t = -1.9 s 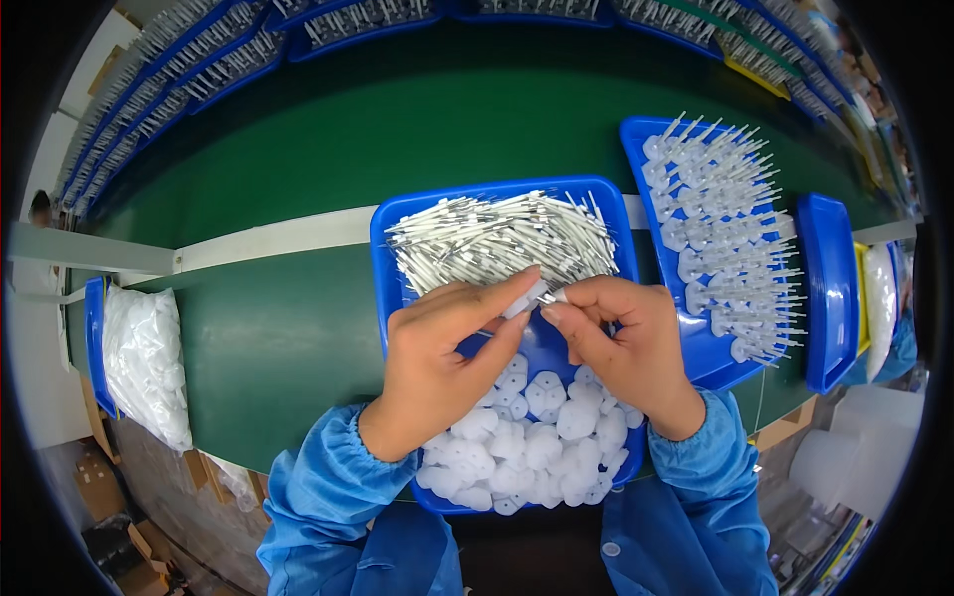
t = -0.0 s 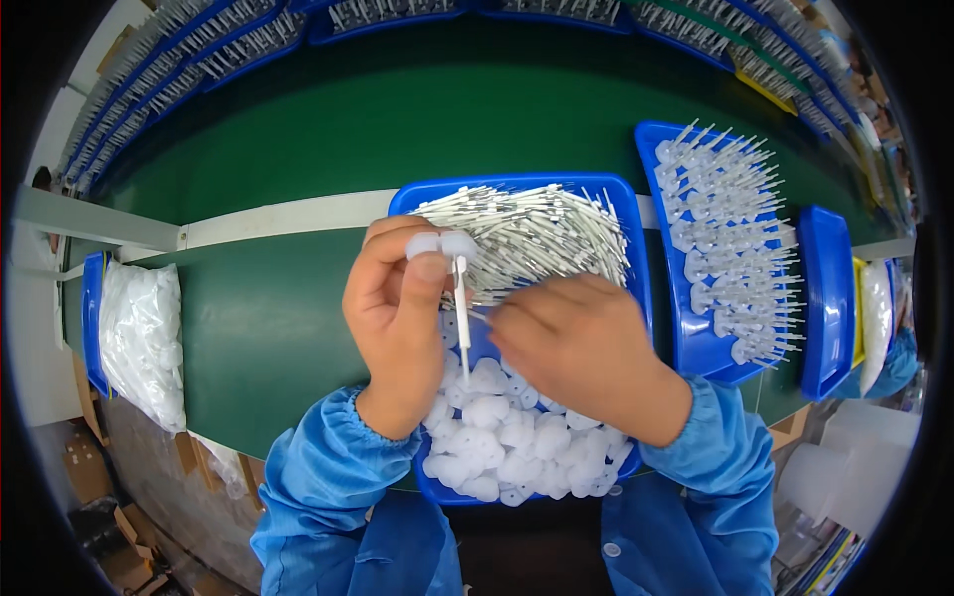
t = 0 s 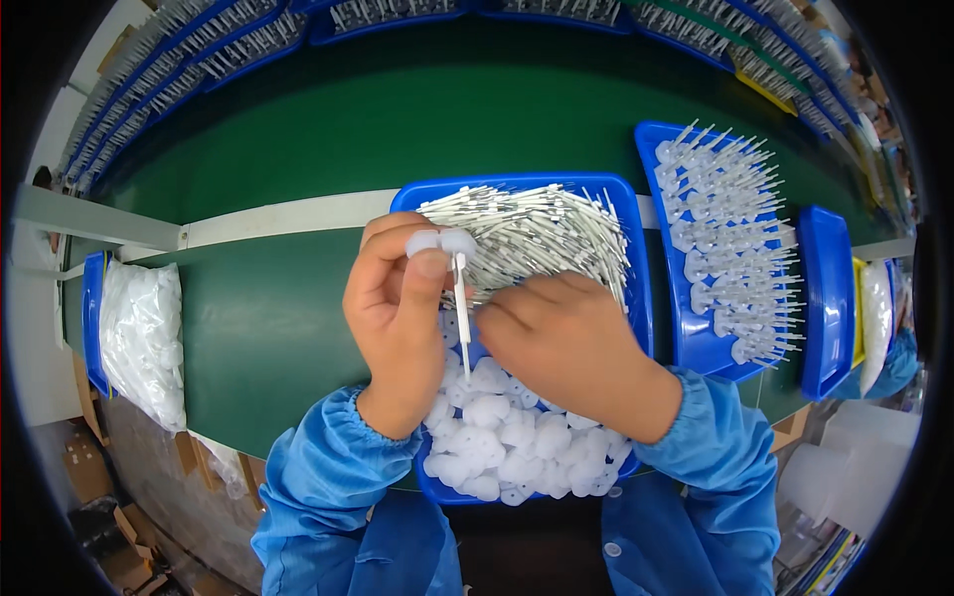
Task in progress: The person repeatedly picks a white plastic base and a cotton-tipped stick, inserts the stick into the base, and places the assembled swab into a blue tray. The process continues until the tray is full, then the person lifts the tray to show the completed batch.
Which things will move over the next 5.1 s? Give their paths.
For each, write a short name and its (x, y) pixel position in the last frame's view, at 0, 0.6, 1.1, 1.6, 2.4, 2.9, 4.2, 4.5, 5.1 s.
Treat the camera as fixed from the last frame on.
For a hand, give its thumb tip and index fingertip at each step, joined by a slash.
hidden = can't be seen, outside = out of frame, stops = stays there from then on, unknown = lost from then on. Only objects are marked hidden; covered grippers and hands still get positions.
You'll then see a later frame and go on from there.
white plastic base: (441, 243) (480, 234) (520, 263) (523, 269) (536, 299) (543, 290) (477, 267) (493, 254) (520, 281)
white-tipped stick: (462, 314) (513, 287) (539, 321) (548, 318) (559, 328) hidden hidden hidden hidden
white-tipped stick: hidden (582, 297) (579, 299) (573, 296) (590, 310) hidden (493, 310) (513, 317) (549, 329)
left hand: (437, 255)/(441, 235) (485, 252)/(485, 199) (514, 282)/(525, 235) (518, 287)/(531, 244) (525, 312)/(548, 269) (547, 322)/(541, 257) (469, 264)/(476, 220) (475, 264)/(484, 215) (523, 302)/(537, 234)
right hand: (509, 332)/(510, 327) (572, 313)/(577, 296) (579, 309)/(578, 284) (567, 306)/(575, 288) (551, 301)/(565, 301) (567, 302)/(577, 271) (541, 317)/(540, 308) (545, 315)/(544, 309) (568, 302)/(569, 280)

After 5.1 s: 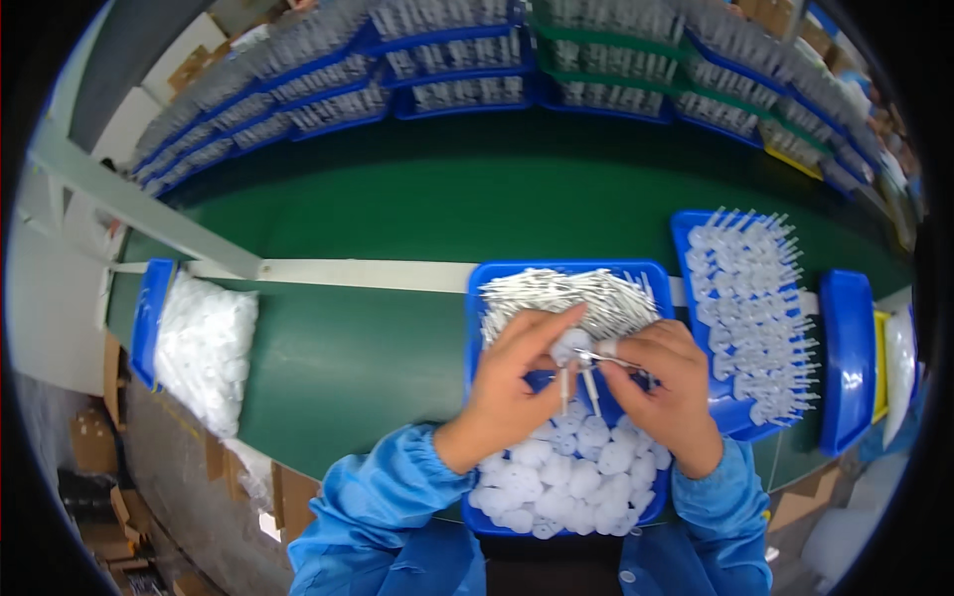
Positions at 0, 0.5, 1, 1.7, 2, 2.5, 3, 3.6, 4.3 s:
white plastic base: (571, 347) (570, 335) (577, 340) (584, 347) (584, 350) (583, 358) (585, 359) (595, 374) (601, 393)
left hand: (571, 365)/(587, 310) (555, 358)/(574, 315) (560, 358)/(584, 324) (565, 364)/(590, 332) (565, 367)/(592, 335) (560, 374)/(591, 337) (586, 387)/(591, 327) (590, 392)/(610, 349) (558, 393)/(614, 343)
right hand: (608, 366)/(610, 348) (606, 373)/(611, 353) (613, 372)/(616, 356) (600, 374)/(599, 375) (596, 371)/(602, 366) (598, 369)/(609, 366) (600, 372)/(611, 355) (604, 383)/(614, 348) (628, 403)/(624, 390)

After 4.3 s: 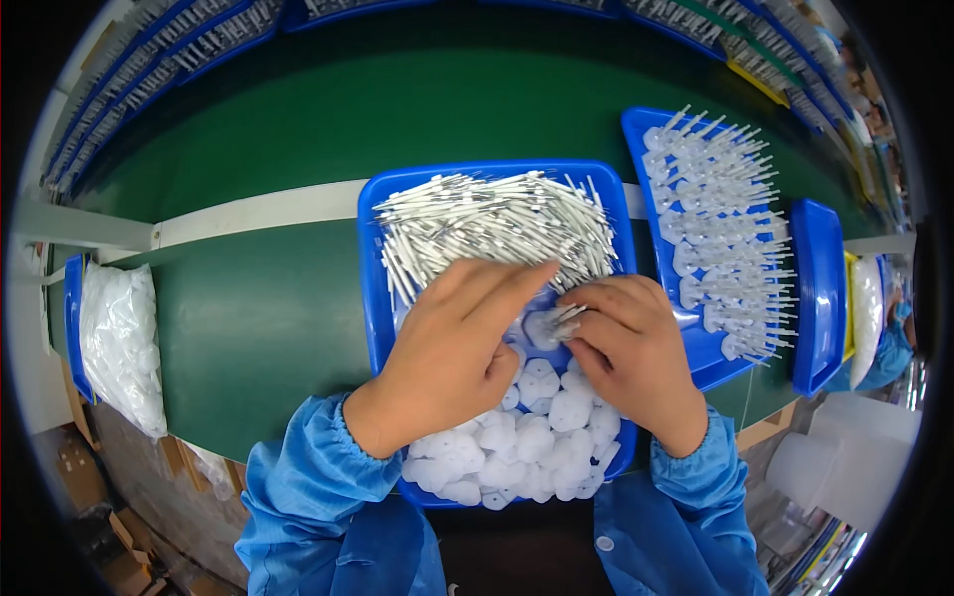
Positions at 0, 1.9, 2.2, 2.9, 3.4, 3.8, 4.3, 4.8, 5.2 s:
white plastic base: hidden hidden hidden (419, 330) (413, 320) (503, 288) (486, 287) (500, 290) (500, 295)
white-tipped stick: hidden hidden hidden (553, 341) (565, 334) (537, 297) (548, 317) (534, 301) (525, 293)
left hand: (488, 334)/(553, 267) (451, 317)/(465, 299) (426, 321)/(438, 304) (399, 354)/(424, 344) (403, 347)/(438, 282) (511, 317)/(518, 245) (489, 306)/(489, 259) (492, 309)/(506, 258) (489, 318)/(505, 264)
right hand: (578, 339)/(571, 325) (611, 389)/(633, 365) (522, 308)/(517, 304) (563, 350)/(571, 338) (564, 347)/(572, 327) (546, 312)/(550, 289) (540, 321)/(546, 304) (524, 317)/(541, 302) (531, 308)/(542, 295)

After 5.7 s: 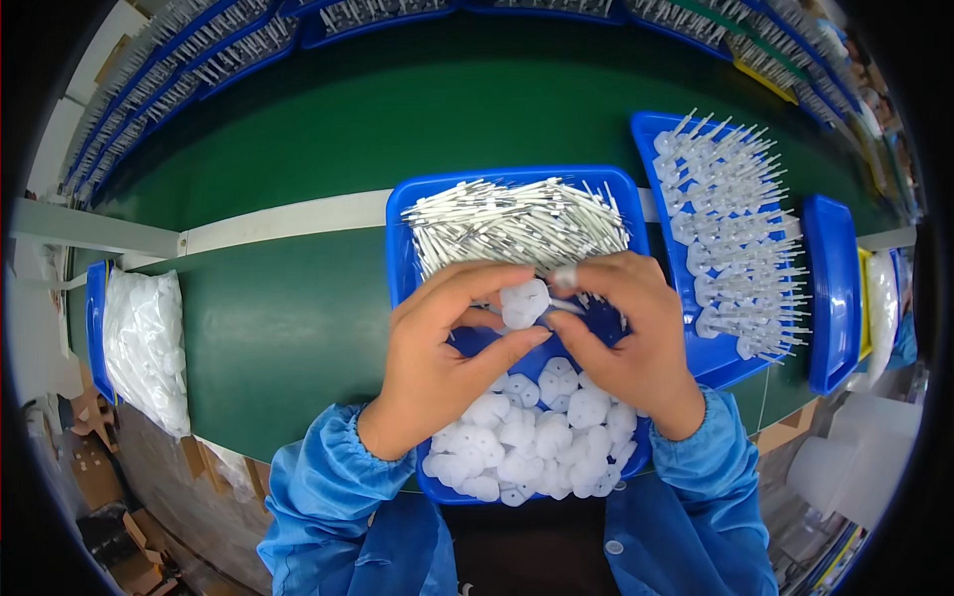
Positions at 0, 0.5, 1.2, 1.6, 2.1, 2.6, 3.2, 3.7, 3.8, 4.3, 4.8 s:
white plastic base: (523, 302) (542, 326) (518, 306) (458, 253) (458, 257) (490, 270) (487, 271) (500, 276) (502, 275) (516, 294) (512, 305)
white-tipped stick: (565, 305) hidden hidden (490, 315) (490, 314) (506, 325) (518, 316) (509, 317) (521, 321) (532, 344) (537, 334)
white-tipped stick: hidden hidden hidden hidden hidden (559, 299) (540, 293) (538, 295) (540, 292) (537, 299) (533, 296)
left hand: (534, 333)/(528, 267) (539, 349)/(553, 291) (523, 334)/(513, 273) (460, 280)/(459, 243) (469, 275)/(469, 231) (489, 286)/(498, 240) (489, 290)/(496, 240) (488, 294)/(507, 254) (491, 297)/(510, 256) (500, 312)/(524, 269) (502, 323)/(520, 280)
right hand: (554, 319)/(564, 278) (556, 326)/(563, 289) (562, 344)/(568, 317) (541, 331)/(535, 312) (556, 318)/(545, 307) (552, 311)/(558, 291) (550, 314)/(551, 297) (556, 308)/(551, 297) (551, 309)/(550, 298) (532, 325)/(540, 311) (530, 314)/(542, 307)

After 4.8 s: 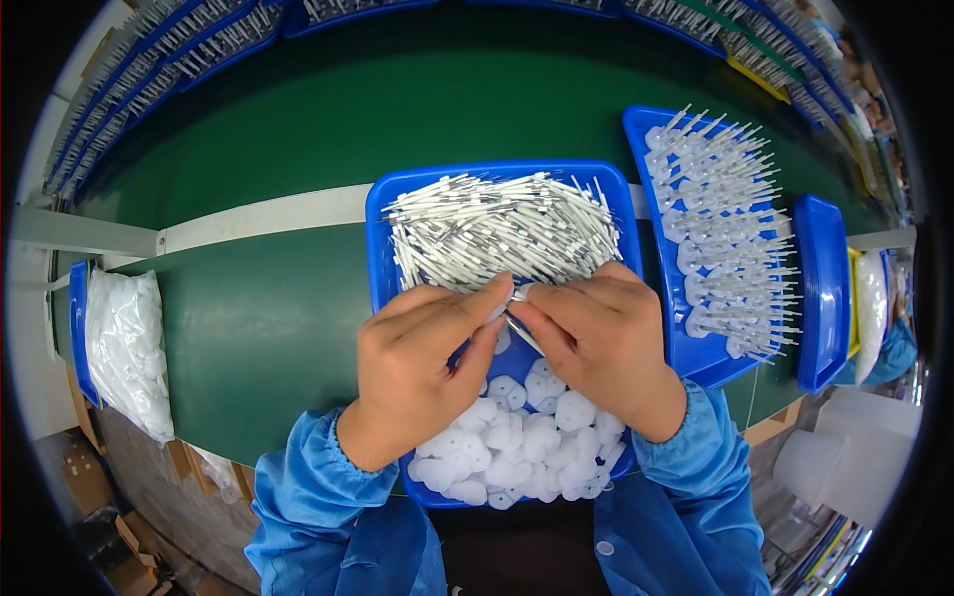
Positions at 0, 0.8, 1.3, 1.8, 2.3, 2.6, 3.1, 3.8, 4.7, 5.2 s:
white plastic base: (499, 305) (525, 324) (401, 240) (471, 252) (472, 272) (484, 277) (499, 295) (500, 296) (523, 315) (543, 328)
white-tipped stick: (520, 295) (477, 299) (448, 302) (508, 305) (516, 323) (510, 324) (521, 331) hidden hidden hidden
white-tipped stick: hidden hidden hidden (558, 284) (543, 303) (536, 296) (517, 285) hidden hidden hidden
left hand: (488, 324)/(508, 279) (519, 350)/(536, 285) (402, 260)/(399, 202) (453, 294)/(475, 208) (464, 306)/(483, 236) (463, 302)/(490, 251) (475, 315)/(504, 265) (503, 324)/(496, 258) (509, 340)/(531, 285) (502, 344)/(546, 295)
right hand: (518, 314)/(530, 307) (538, 324)/(544, 288) (493, 329)/(494, 325) (543, 304)/(552, 281) (533, 311)/(540, 286) (522, 305)/(532, 287) (517, 299)/(529, 294) (523, 313)/(534, 262) (540, 316)/(544, 292) (574, 341)/(577, 326)

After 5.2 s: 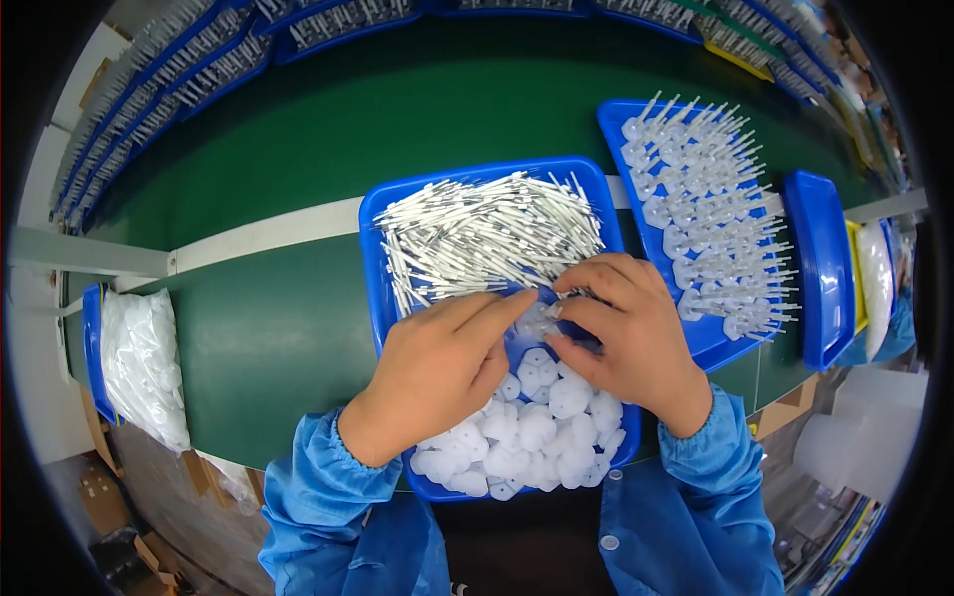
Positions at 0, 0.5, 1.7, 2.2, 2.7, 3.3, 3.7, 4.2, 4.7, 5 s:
white plastic base: hidden hidden (483, 320) (467, 244) (484, 274) (472, 258) (470, 255) (472, 254) (485, 262) (481, 272)
white-tipped stick: hidden hidden hidden (570, 282) (532, 296) (525, 280) (525, 278) (517, 287) (533, 294) (540, 289)
left hand: (494, 338)/(531, 288) (515, 312)/(524, 299) (471, 337)/(487, 299) (467, 262)/(473, 219) (482, 297)/(477, 248) (470, 287)/(470, 233) (467, 286)/(464, 230) (467, 284)/(465, 232) (469, 285)/(479, 241) (482, 292)/(487, 246)
right hand: (565, 331)/(566, 317) (545, 325)/(549, 311) (595, 339)/(607, 336) (569, 288)/(576, 272) (528, 306)/(532, 280) (534, 300)/(535, 269) (534, 295)/(531, 268) (526, 302)/(522, 274) (528, 304)/(526, 275) (521, 298)/(533, 279)

